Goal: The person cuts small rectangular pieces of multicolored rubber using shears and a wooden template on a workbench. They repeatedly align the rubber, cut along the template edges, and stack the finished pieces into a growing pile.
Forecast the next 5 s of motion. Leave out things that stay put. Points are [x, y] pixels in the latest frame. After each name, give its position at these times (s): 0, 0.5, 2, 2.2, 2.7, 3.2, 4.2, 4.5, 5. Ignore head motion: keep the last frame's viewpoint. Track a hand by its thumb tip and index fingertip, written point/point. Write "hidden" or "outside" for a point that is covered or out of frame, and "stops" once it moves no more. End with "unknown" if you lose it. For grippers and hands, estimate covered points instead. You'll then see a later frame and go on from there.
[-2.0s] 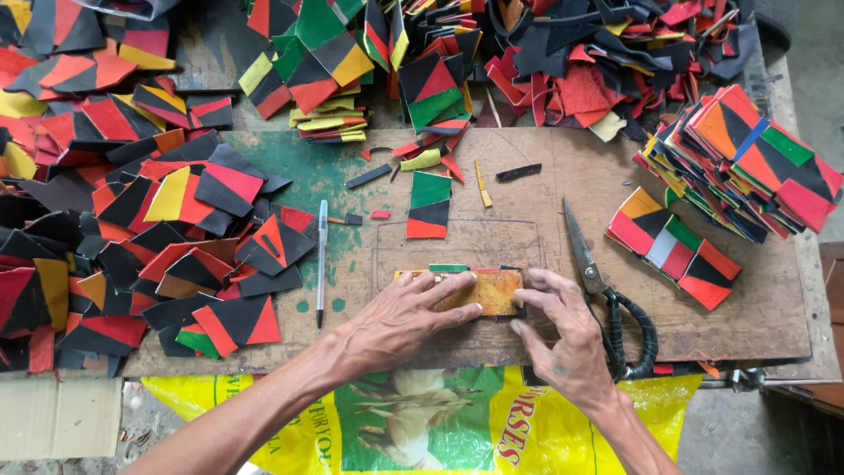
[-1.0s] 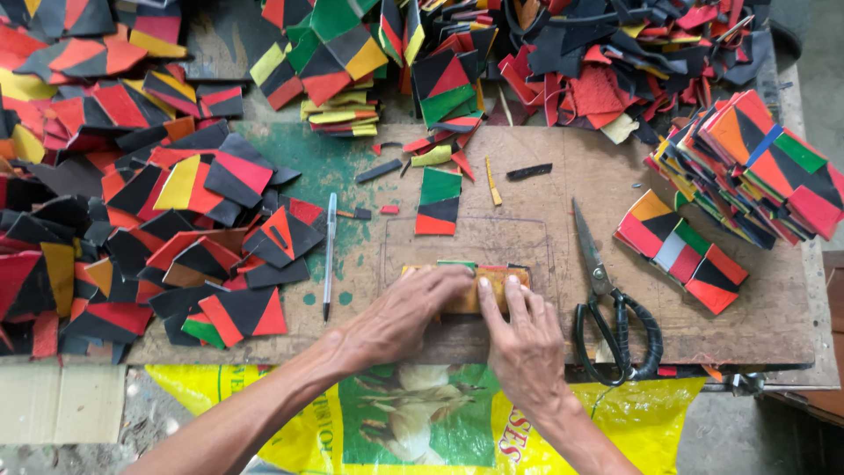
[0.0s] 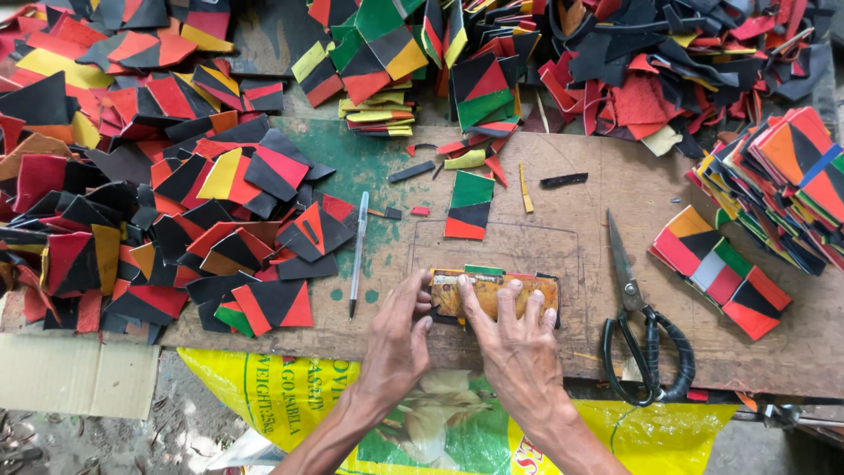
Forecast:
wooden template: [493, 297] [492, 295] [453, 277] [450, 275] [450, 276] [450, 276] [447, 276] [445, 276] [549, 304]
ballpoint pen: [359, 253] [359, 253] [603, 301] [609, 318] [599, 329] [610, 338] [611, 328] [608, 326] [614, 262]
left hand: [424, 320]/[425, 269] [424, 320]/[427, 268] [580, 317]/[582, 314] [570, 321]/[585, 325] [565, 320]/[569, 324] [567, 322]/[583, 329] [569, 314]/[584, 319] [568, 313]/[588, 318] [591, 273]/[587, 275]
right hand: [497, 328]/[466, 276] [495, 326]/[465, 275] [470, 317]/[470, 292] [468, 312]/[473, 292] [462, 315]/[470, 298] [460, 317]/[472, 295] [469, 329]/[473, 310] [470, 331]/[473, 310] [478, 311]/[479, 286]

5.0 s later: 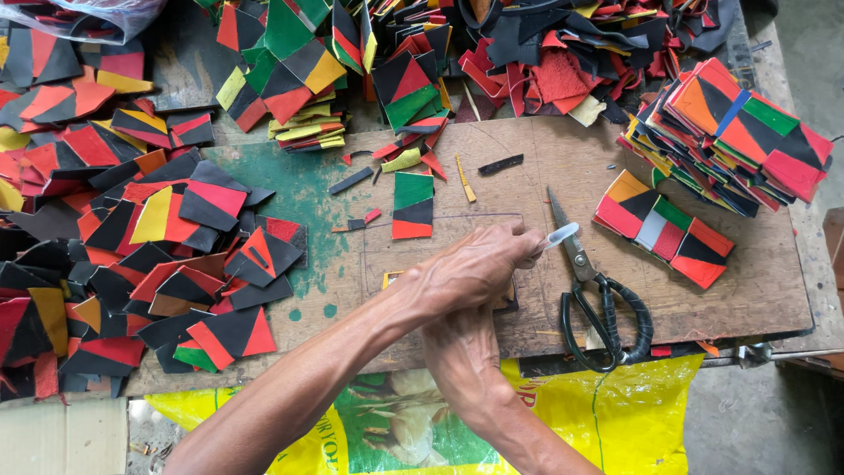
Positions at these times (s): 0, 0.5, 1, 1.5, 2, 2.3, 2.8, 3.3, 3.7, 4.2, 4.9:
wooden template: [504, 292] [506, 290] [495, 281] [495, 278] [474, 282] [473, 281] [464, 284] [454, 290] [451, 293] stops
ballpoint pen: [549, 241] [540, 245] [491, 232] [486, 234] [450, 239] [440, 239] [430, 253] [399, 255] [374, 249] [350, 270] [362, 310]
left hand: [529, 256]/[528, 258] [521, 254]/[521, 251] [484, 260]/[484, 245] [481, 259]/[479, 247] [449, 254]/[448, 249] [449, 261]/[450, 250] [437, 276]/[440, 260] [414, 276]/[406, 264] [397, 269]/[398, 262] [366, 277]/[370, 268] [366, 313]/[375, 291]
right hand: [436, 311]/[434, 285] [442, 311]/[437, 286] [440, 325]/[442, 288] [442, 326]/[436, 289] [441, 330]/[435, 298] [441, 329]/[437, 303] [444, 330]/[424, 292] [442, 329]/[412, 282] [443, 329]/[406, 284] stops

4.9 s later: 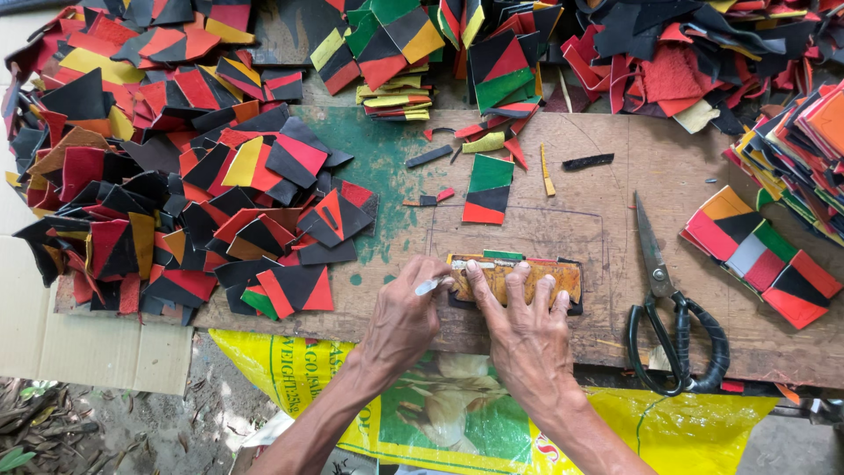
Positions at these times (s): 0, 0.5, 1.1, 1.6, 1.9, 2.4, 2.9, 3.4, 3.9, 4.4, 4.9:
wooden template: [516, 281] [513, 283] [514, 282] [512, 279] [513, 276] [513, 276] [511, 275] [512, 274] [515, 276] [494, 266] [502, 268]
ballpoint pen: [430, 285] [431, 286] [433, 286] [429, 287] [436, 306] [436, 288] [472, 286] [468, 278] [468, 274] [546, 298] [559, 308]
left hand: [433, 288]/[446, 268] [440, 293]/[446, 281] [437, 300]/[446, 282] [436, 297]/[445, 281] [440, 302]/[455, 283] [431, 303]/[451, 284] [467, 305]/[471, 287] [468, 299]/[474, 287] [474, 300]/[484, 284] [530, 320]/[534, 292] [532, 320]/[550, 300]
right hand: [504, 316]/[473, 265] [504, 316]/[471, 265] [505, 314]/[473, 263] [503, 311]/[470, 260] [502, 309]/[471, 259] [503, 309]/[472, 257] [503, 306]/[482, 257] [501, 298]/[491, 264] [516, 298]/[500, 269] [557, 297]/[531, 257] [576, 297]/[546, 246]

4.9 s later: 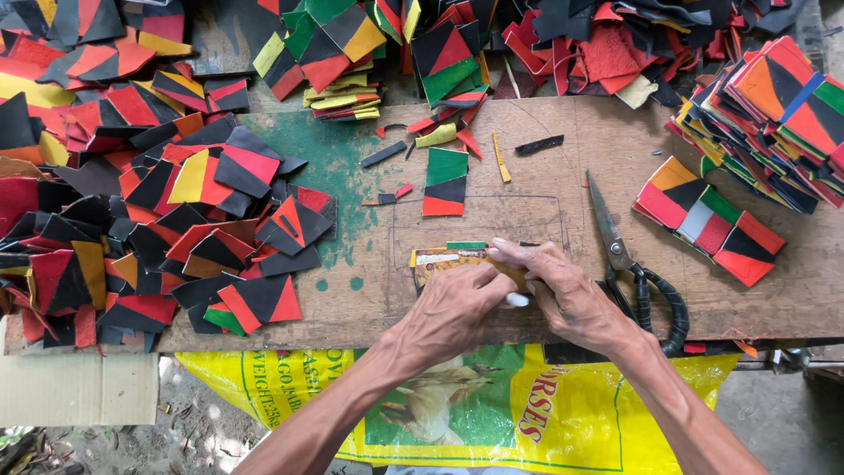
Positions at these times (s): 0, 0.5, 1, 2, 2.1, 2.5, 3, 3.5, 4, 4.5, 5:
wooden template: [462, 265] [458, 265] [461, 267] [467, 264] [463, 265] [529, 245] [569, 239] stops
ballpoint pen: [516, 300] [525, 299] [524, 296] [311, 235] [317, 237] [321, 234] [310, 244] [309, 255] stops
black-handled shears: [624, 265] [624, 265] [624, 265] [624, 265] [624, 265] [624, 265] [624, 265] [624, 265] [630, 292] [622, 279] [622, 279]
green, red and black rubber piece: [466, 245] [466, 245] [466, 245] [466, 245] [466, 245] [466, 245] [466, 245] [466, 245] [466, 245] [466, 245] [467, 271]
left hand: [492, 314]/[506, 292] [514, 319]/[526, 286] [518, 316]/[528, 292] [331, 265]/[306, 284] [331, 265]/[306, 283] [331, 264]/[306, 284] [315, 269]/[292, 290] [406, 263]/[397, 248] [428, 258]/[421, 226] [448, 267]/[442, 235] [447, 270]/[444, 250]
right hand: [532, 286]/[497, 240] [542, 285]/[501, 239] [544, 284]/[500, 241] [489, 280]/[479, 239] [483, 280]/[475, 240] [542, 256]/[552, 228] [592, 264]/[600, 247] [635, 346]/[658, 322] [635, 347]/[663, 303] [528, 294]/[533, 269] [569, 304]/[579, 275]

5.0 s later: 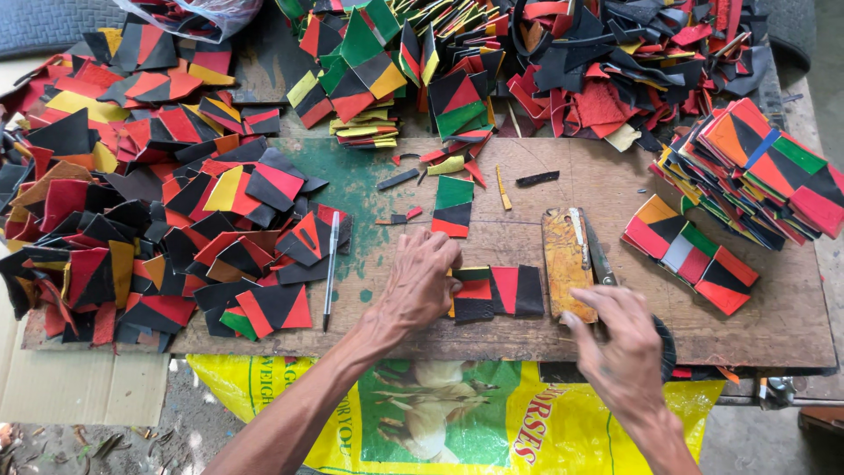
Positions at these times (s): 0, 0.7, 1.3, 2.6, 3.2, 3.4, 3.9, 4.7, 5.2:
black-handled shears: [608, 278] [629, 316] [578, 403] [522, 400] [522, 411] [538, 409] [626, 324] [690, 359] [690, 359]
green, red and black rubber piece: [472, 293] [456, 263] [444, 289] [489, 334] [498, 340] [476, 317] [483, 291] [472, 291] [476, 292]
yellow and black rubber piece: [450, 301] [450, 301] [450, 301] [450, 301] [450, 301] [450, 301] [441, 297] [427, 292] [449, 288]
left hand: [457, 289]/[455, 269] [442, 266]/[439, 250] [459, 301]/[445, 276] [503, 345]/[493, 314] [515, 352]/[507, 321] [483, 323]/[487, 296] [477, 286]/[483, 259] [425, 279]/[419, 260] [459, 281]/[449, 266]
right hand: [568, 317]/[576, 290] [650, 391]/[673, 348] [637, 435]/[634, 416] [503, 425]/[507, 427] [506, 439]/[501, 426] [522, 424]/[523, 446] [605, 356]/[654, 347] [532, 368]/[524, 350] [515, 306]/[534, 264]

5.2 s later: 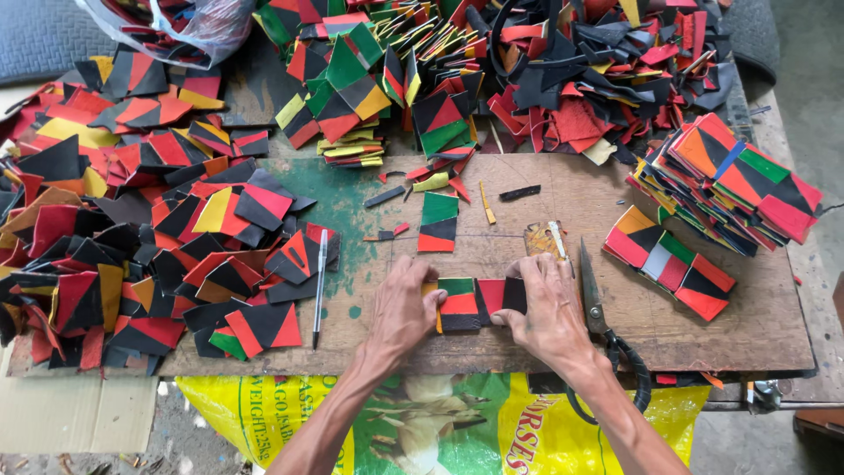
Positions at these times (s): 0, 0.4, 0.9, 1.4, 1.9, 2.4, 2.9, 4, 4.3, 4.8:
green, red and black rubber piece: [458, 303] [500, 289] [684, 269] [689, 269] [691, 268] stops
yellow and black rubber piece: [431, 301] [455, 290] [651, 257] [653, 261] [656, 261] [658, 259] [661, 260] [660, 242] stops
red and black rubber piece: [501, 300] [588, 323] [732, 297] [732, 296] [741, 295] [749, 294] [746, 290] [737, 296] stops
left hand: [441, 294]/[431, 279] [478, 276]/[469, 260] [680, 237]/[672, 225] [689, 238]/[684, 227] [689, 238]/[684, 228] [687, 236]/[685, 227] [691, 237]/[687, 226] [655, 221]/[682, 195] [639, 265]/[691, 223] [635, 257]/[688, 221]
right hand: [496, 316]/[512, 274] [593, 322]/[611, 296] [751, 298]/[762, 287] [749, 296]/[757, 286] [754, 296]/[767, 290] [700, 310]/[732, 274] [698, 300]/[713, 271] [682, 301]/[708, 278] stops

